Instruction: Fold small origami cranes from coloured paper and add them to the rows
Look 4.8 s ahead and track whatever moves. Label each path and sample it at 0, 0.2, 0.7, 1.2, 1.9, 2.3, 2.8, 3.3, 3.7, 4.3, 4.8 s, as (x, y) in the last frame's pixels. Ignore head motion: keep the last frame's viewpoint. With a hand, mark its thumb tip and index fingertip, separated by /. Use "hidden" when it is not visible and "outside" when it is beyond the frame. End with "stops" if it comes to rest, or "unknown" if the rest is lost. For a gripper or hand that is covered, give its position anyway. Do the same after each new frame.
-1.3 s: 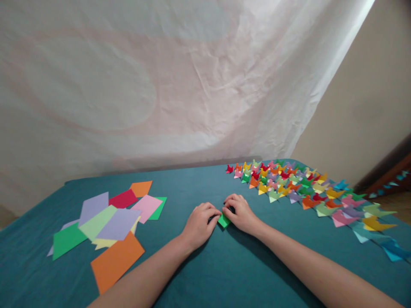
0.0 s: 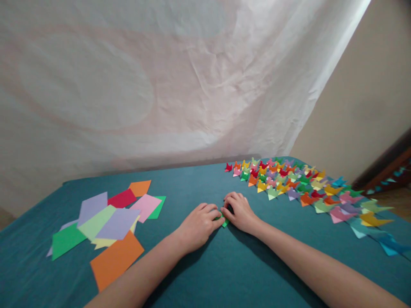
left hand: (219, 226)/(227, 222) (219, 227)/(227, 223) (216, 235)/(228, 229) (210, 237)/(228, 230) (220, 231)/(227, 225) (219, 231)/(228, 225) (203, 238)/(228, 229) (205, 236)/(222, 224) (214, 225)/(220, 218) (224, 234)/(228, 224) (224, 236)/(229, 228)
right hand: (224, 209)/(225, 209) (223, 209)/(225, 209) (223, 209)/(225, 210) (225, 206)/(225, 208) (224, 210)/(224, 207) (230, 217)/(225, 209) (230, 217)/(221, 211) (230, 216)/(221, 211) (230, 217)/(221, 212) (232, 218)/(223, 217) (232, 220)/(219, 215)

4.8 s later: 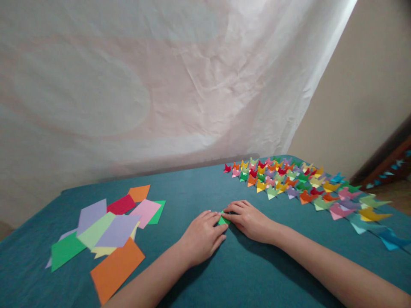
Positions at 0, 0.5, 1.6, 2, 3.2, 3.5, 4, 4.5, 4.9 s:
left hand: (226, 238)/(230, 230) (225, 232)/(227, 224) (222, 229)/(227, 222) (220, 227)/(226, 225) (216, 233)/(222, 234) (214, 234)/(221, 236) (213, 237)/(222, 235) (214, 238)/(224, 233) (217, 239)/(228, 229)
right hand: (233, 222)/(219, 218) (239, 222)/(224, 225) (232, 222)/(227, 220) (232, 222)/(229, 224) (230, 222)/(231, 224) (229, 220)/(230, 222) stops

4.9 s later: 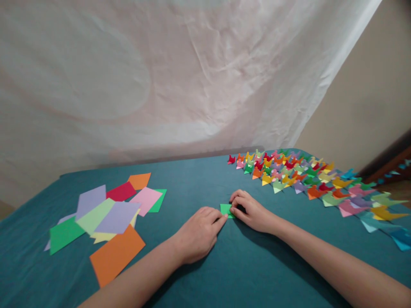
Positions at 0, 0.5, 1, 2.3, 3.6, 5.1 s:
left hand: (219, 231)/(230, 221) (228, 236)/(228, 220) (229, 238)/(230, 219) (229, 236)/(229, 220) (228, 233)/(229, 220) (214, 222)/(223, 215)
right hand: (233, 210)/(235, 213) (234, 210)/(235, 213) (233, 210)/(234, 213) (241, 208)/(233, 209) (239, 214)/(232, 217) (239, 217)/(230, 216)

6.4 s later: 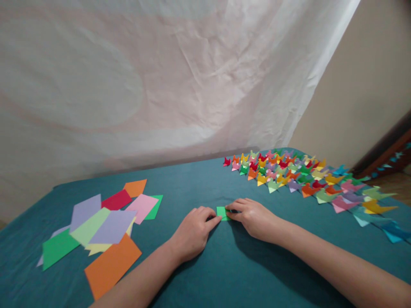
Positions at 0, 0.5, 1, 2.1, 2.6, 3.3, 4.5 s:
left hand: (215, 226)/(224, 220) (216, 227)/(223, 222) (217, 228)/(219, 227) (220, 225)/(227, 219) (221, 226)/(223, 226) (217, 225)/(226, 221) (207, 223)/(220, 210)

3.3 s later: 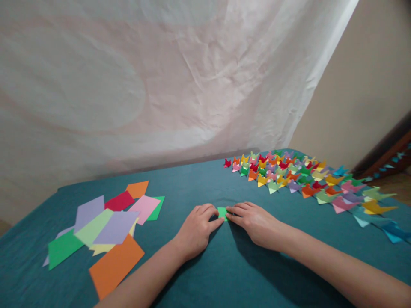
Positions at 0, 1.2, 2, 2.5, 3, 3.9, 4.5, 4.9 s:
left hand: (219, 225)/(227, 221) (208, 224)/(222, 211) (213, 224)/(224, 214) (213, 223)/(222, 215) (215, 225)/(222, 217) (219, 228)/(222, 227) (219, 218)/(219, 222) (219, 219)/(219, 222)
right hand: (241, 224)/(225, 218) (243, 223)/(227, 217) (235, 219)/(229, 219) (228, 227)/(227, 219) (229, 228)/(223, 222) (228, 231)/(221, 226) (238, 227)/(223, 228) (242, 229)/(227, 231)

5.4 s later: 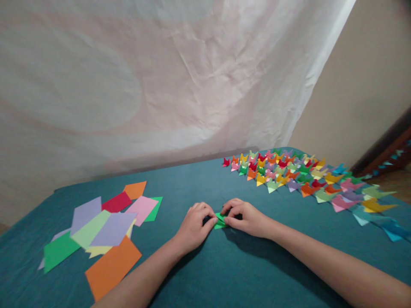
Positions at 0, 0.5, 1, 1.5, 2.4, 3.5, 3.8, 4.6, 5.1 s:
left hand: (217, 219)/(217, 223) (217, 219)/(217, 223) (217, 218)/(217, 222) (215, 217)/(215, 220) (214, 221)/(218, 217) (213, 234)/(222, 224) stops
right hand: (226, 220)/(229, 228) (227, 222)/(224, 222) (227, 223)/(223, 224) (227, 224)/(217, 219) (234, 231)/(219, 227) (241, 226)/(219, 225) (240, 228)/(221, 229) (238, 231)/(222, 230) (233, 231)/(223, 231)

